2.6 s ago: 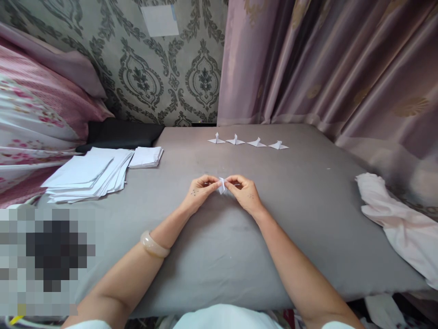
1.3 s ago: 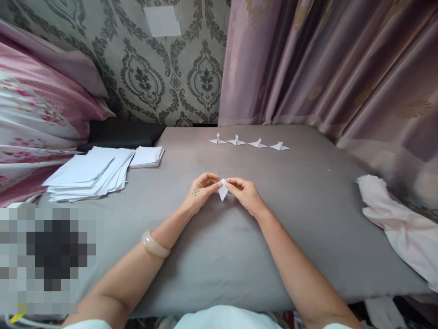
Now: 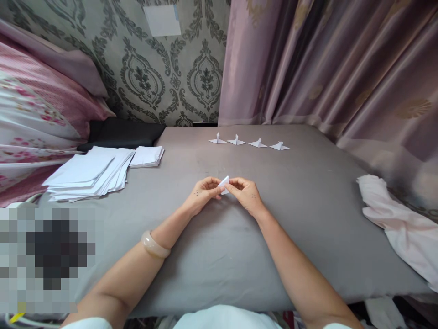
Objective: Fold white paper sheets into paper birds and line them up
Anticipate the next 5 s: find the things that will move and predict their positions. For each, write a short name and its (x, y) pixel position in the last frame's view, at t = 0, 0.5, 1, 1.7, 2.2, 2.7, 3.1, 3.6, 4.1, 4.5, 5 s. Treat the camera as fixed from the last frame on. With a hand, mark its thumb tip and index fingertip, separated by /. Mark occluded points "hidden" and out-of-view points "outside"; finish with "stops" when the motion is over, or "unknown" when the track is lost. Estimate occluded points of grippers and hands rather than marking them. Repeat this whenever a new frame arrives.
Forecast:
left hand: (226, 189)/(223, 186) (227, 187)/(226, 189) (230, 192)/(229, 194) (228, 189)/(228, 190) (229, 192)/(228, 191) (223, 181)/(228, 192) (226, 190)/(224, 188) (219, 187)/(220, 185) (213, 191)/(220, 189) (219, 190)/(221, 189) (217, 186)/(218, 188)

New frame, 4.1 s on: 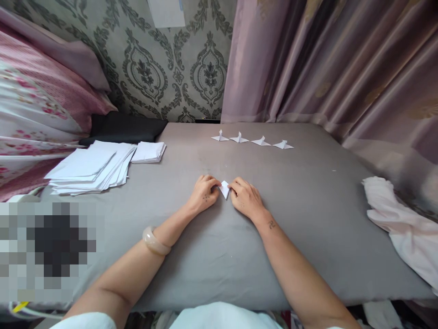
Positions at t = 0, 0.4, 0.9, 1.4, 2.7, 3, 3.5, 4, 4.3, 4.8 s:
left hand: (215, 189)/(222, 187) (220, 188)/(222, 187) (219, 184)/(220, 186) (219, 184)/(219, 186) (217, 193)/(221, 194) (216, 193)/(219, 194) (219, 185)/(219, 184) (220, 187)/(220, 186) (222, 186)/(223, 185) (224, 192)/(223, 194)
right hand: (234, 189)/(227, 188) (230, 189)/(227, 187) (230, 184)/(228, 185) (229, 183)/(229, 185) (232, 190)/(225, 187) (235, 191)/(227, 190) (236, 191)/(229, 189) (234, 188)/(228, 186) (233, 187)/(227, 183) (235, 185)/(231, 179)

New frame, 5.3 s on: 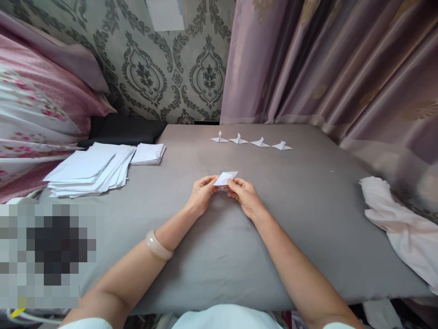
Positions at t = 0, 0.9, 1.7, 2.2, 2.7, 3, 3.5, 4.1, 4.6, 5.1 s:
white folded origami paper: (225, 179) (226, 194) (225, 192) (225, 192) (226, 192) (226, 192) (226, 191) (227, 179) (227, 181) (226, 185)
left hand: (221, 178)/(222, 179) (218, 195)/(224, 192) (220, 190)/(220, 193) (220, 190)/(220, 190) (222, 201)/(227, 200) (218, 199)/(225, 200) (222, 191)/(221, 192) (223, 183)/(222, 182) (222, 183)/(222, 180) (225, 186)/(225, 186)
right hand: (228, 180)/(227, 181) (234, 195)/(226, 193) (230, 189)/(229, 192) (230, 189)/(230, 191) (232, 193)/(226, 192) (237, 195)/(229, 196) (234, 194)/(232, 194) (229, 183)/(229, 184) (229, 185)/(226, 184) (228, 185)/(226, 186)

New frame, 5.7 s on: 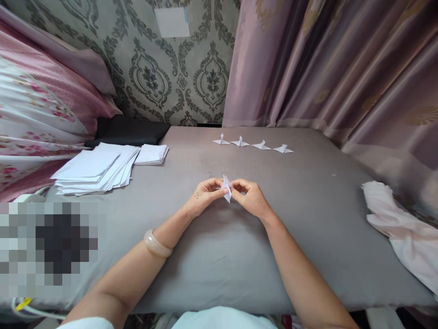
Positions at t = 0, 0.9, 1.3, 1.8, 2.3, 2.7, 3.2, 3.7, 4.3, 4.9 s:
left hand: (228, 191)/(226, 190) (227, 187)/(224, 183) (227, 186)/(228, 188) (230, 188)/(232, 189) (231, 192)/(228, 186) (231, 190)/(226, 186) (230, 189)/(230, 190) (224, 181)/(223, 185) (222, 189)/(221, 184) (218, 196)/(227, 192)
right hand: (229, 189)/(227, 189) (227, 190)/(229, 190) (225, 191)/(233, 192) (228, 186)/(228, 187) (231, 182)/(230, 186) (230, 184)/(230, 187) (229, 183)/(230, 186) (233, 178)/(227, 186) (228, 190)/(230, 189) (233, 193)/(228, 192)

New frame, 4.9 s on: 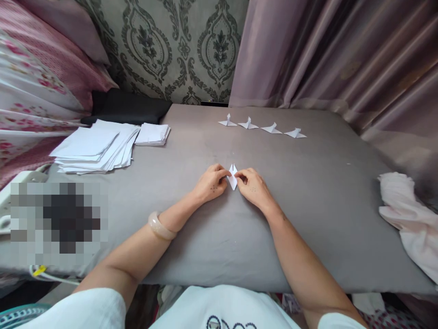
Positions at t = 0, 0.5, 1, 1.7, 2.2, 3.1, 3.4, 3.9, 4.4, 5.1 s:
left hand: (223, 181)/(233, 178) (228, 179)/(232, 177) (230, 174)/(230, 177) (228, 176)/(228, 178) (228, 176)/(228, 177) (217, 177)/(227, 179) (223, 181)/(232, 183) (223, 181)/(233, 179) (236, 182)/(233, 175) (231, 172)/(231, 176)
right hand: (238, 179)/(233, 177) (240, 181)/(234, 179) (238, 175)/(237, 178) (237, 175)/(238, 178) (237, 175)/(240, 178) (236, 176)/(234, 176) (235, 176)/(233, 176) (245, 178)/(240, 177) (240, 176)/(234, 172) (238, 171)/(242, 166)

